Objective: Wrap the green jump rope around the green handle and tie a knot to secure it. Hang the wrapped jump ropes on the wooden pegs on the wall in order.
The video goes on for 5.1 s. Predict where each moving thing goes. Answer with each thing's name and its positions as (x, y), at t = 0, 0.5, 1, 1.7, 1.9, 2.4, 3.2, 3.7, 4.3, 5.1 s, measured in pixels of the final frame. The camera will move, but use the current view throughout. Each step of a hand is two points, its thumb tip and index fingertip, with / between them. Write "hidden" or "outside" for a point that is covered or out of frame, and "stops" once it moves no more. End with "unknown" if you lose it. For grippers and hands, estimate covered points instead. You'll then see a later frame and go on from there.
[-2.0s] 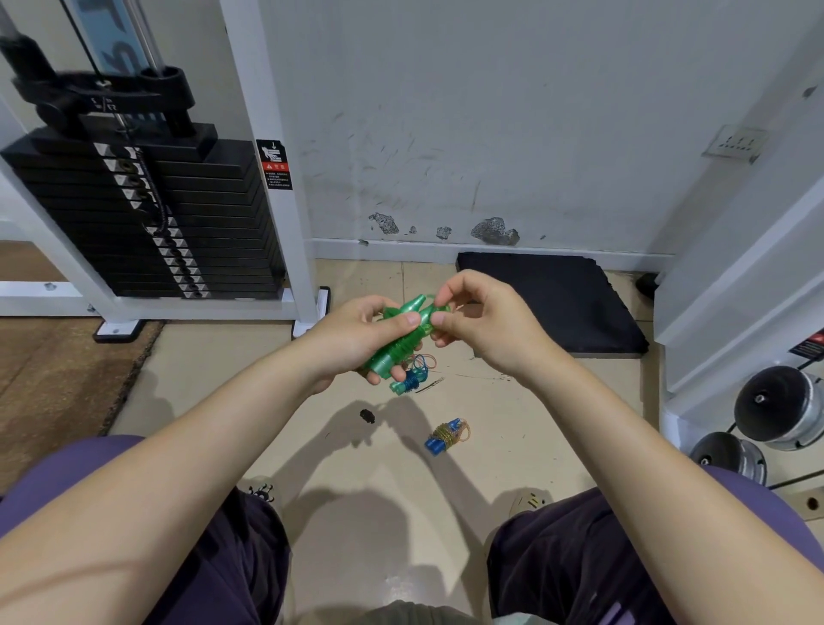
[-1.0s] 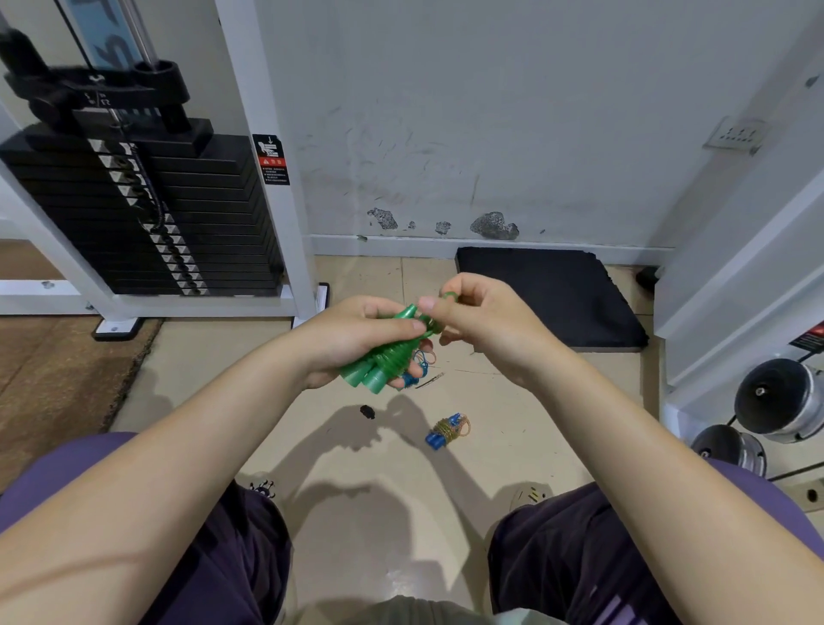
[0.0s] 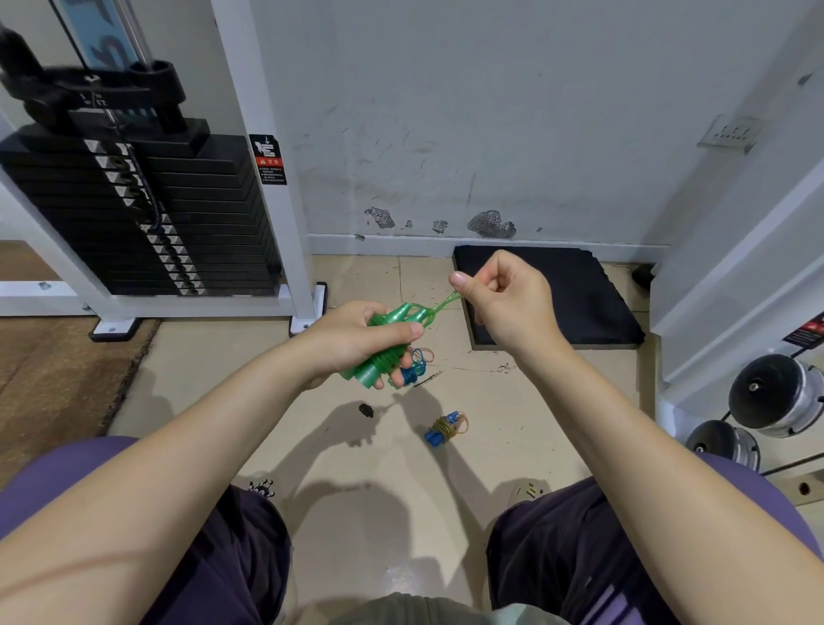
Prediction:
green jump rope with green handles: (385, 348) (415, 322) (428, 418) (414, 408) (401, 399) (374, 382) (360, 336) (329, 191) (380, 213) outside
yellow jump rope with blue handles: (443, 428) (443, 428) (443, 428) (431, 416) (424, 404) (394, 389) (384, 342) (408, 183) (409, 217) outside
blue jump rope with green handles: (413, 370) (413, 370) (413, 370) (413, 370) (413, 370) (413, 370) (406, 356) (479, 293) (434, 243) outside
left hand: (423, 329)/(413, 337) (424, 321)/(403, 334) (430, 419)/(419, 415) (429, 410)/(418, 412) (418, 397)/(402, 405) (395, 384)/(392, 382) (384, 341)/(376, 337) (391, 182)/(382, 155) (409, 219)/(396, 202) outside
right hand: (450, 273)/(479, 292) (466, 288)/(482, 306) (455, 407)/(467, 409) (432, 399)/(433, 401) (425, 391)/(430, 388) (400, 377)/(396, 373) (418, 337)/(422, 339) (450, 163)/(468, 182) (416, 189)/(413, 196) outside

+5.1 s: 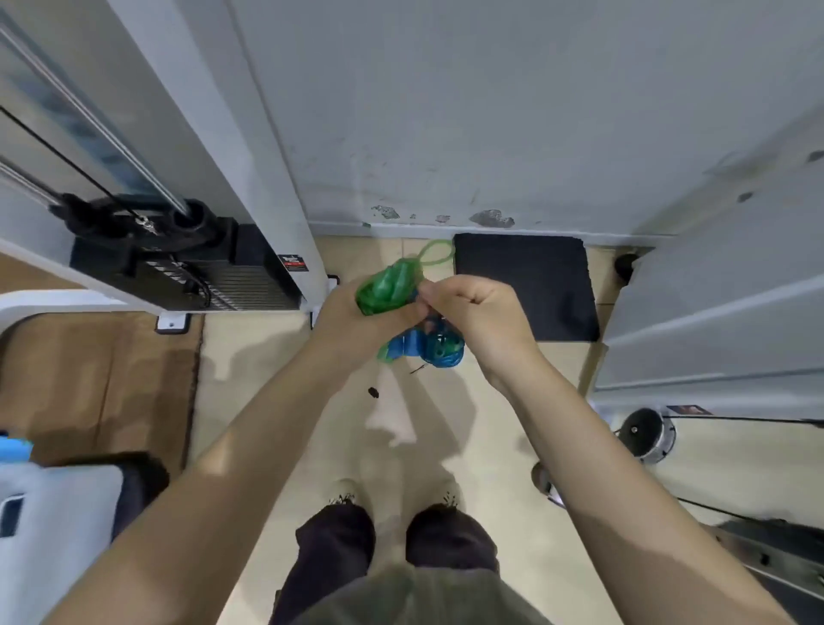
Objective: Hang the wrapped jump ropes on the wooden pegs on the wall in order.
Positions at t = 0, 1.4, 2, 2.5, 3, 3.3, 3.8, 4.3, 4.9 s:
green jump rope with green handles: (388, 291) outside outside outside outside outside outside outside outside
yellow jump rope with blue handles: (407, 340) (645, 48) outside outside outside outside outside outside outside
blue jump rope with green handles: (443, 344) (717, 132) outside outside outside outside stops
left hand: (425, 308)/(422, 290) outside outside outside outside outside outside outside outside
right hand: (419, 287)/(417, 303) (774, 62)/(800, 17) outside outside outside outside outside outside outside

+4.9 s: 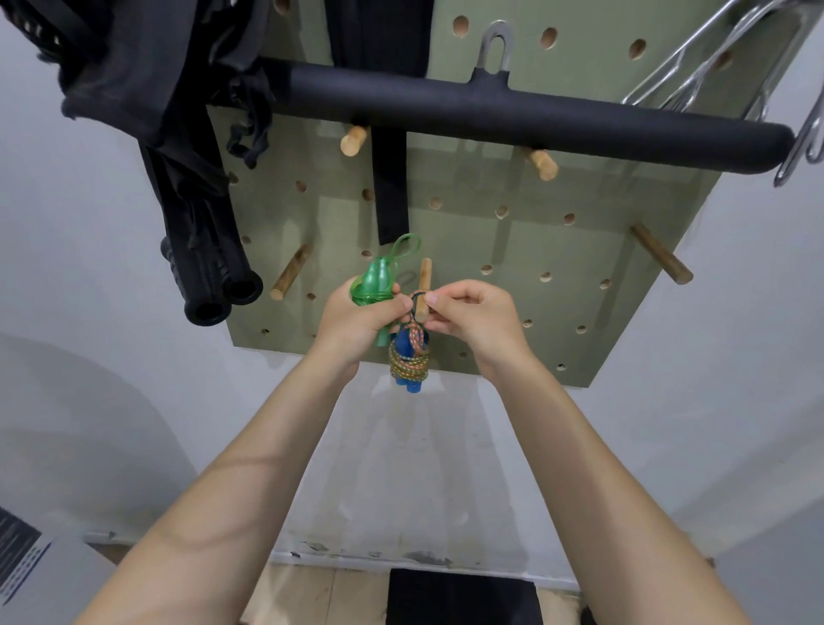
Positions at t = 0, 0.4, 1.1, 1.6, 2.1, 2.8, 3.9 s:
green jump rope with green handles: (375, 287) (372, 282) (399, 379) (416, 372) (408, 354) (380, 533) (380, 533)
left hand: (407, 304)/(396, 292) (400, 274)/(392, 284) (410, 320)/(410, 322) (412, 311)/(413, 313) (416, 283)/(411, 290) outside outside
right hand: (430, 298)/(430, 301) (430, 277)/(439, 278) (423, 320)/(421, 325) (433, 312)/(431, 317) (423, 279)/(429, 286) outside outside

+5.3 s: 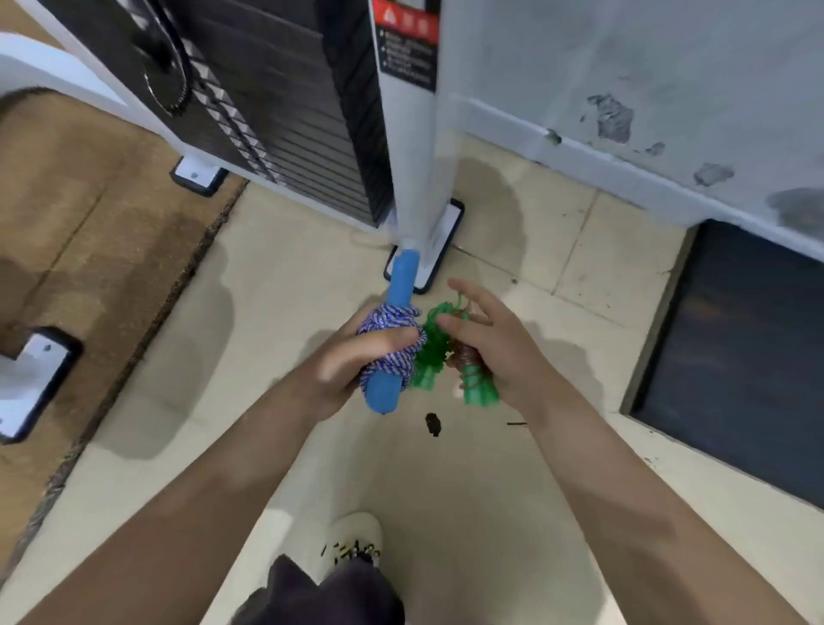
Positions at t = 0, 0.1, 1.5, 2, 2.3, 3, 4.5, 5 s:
green jump rope with green handles: (434, 345) (479, 332) hidden hidden hidden hidden hidden hidden
red jump rope with green handles: (475, 371) (547, 375) hidden hidden hidden hidden hidden hidden
purple striped jump rope with blue handles: (390, 340) (433, 320) hidden hidden hidden hidden hidden hidden
left hand: (413, 340)/(415, 320) (455, 312)/(454, 292) unknown
right hand: (435, 323)/(444, 286) (485, 300)/(495, 261) unknown

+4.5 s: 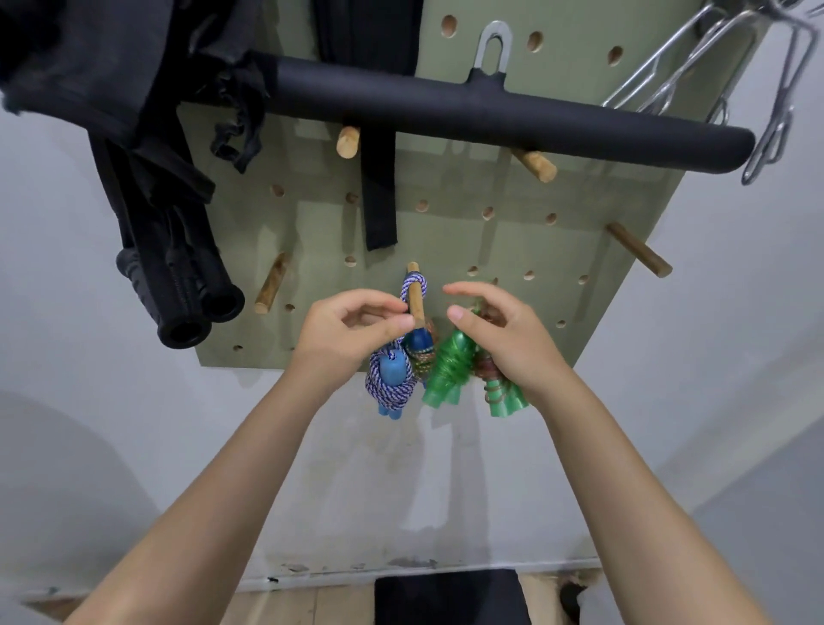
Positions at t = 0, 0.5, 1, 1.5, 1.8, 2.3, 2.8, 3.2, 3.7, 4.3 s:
green jump rope with green handles: (452, 365) (426, 420) (353, 416) (350, 408) (356, 404) (369, 341) (361, 368) (406, 377) (402, 379) (416, 360)
red jump rope with green handles: (498, 379) (504, 457) (450, 482) (450, 466) (402, 423) (417, 394) (431, 406) stops
left hand: (414, 325)/(405, 308) (447, 407)/(444, 348) (383, 360)/(377, 369) (386, 365)/(381, 371) (400, 369)/(395, 362) (406, 311)/(396, 304) (394, 317)/(391, 321) (412, 323)/(413, 324) (409, 324)/(407, 328) (406, 295)/(408, 297)
right hand: (449, 307)/(446, 288) (430, 362)/(444, 299) (401, 386)/(394, 336) (399, 385)/(400, 360) (421, 355)/(422, 364) (430, 309)/(427, 316) (438, 302)/(436, 302) (424, 314)/(421, 323) (424, 321)/(426, 331) (419, 288)/(430, 296)

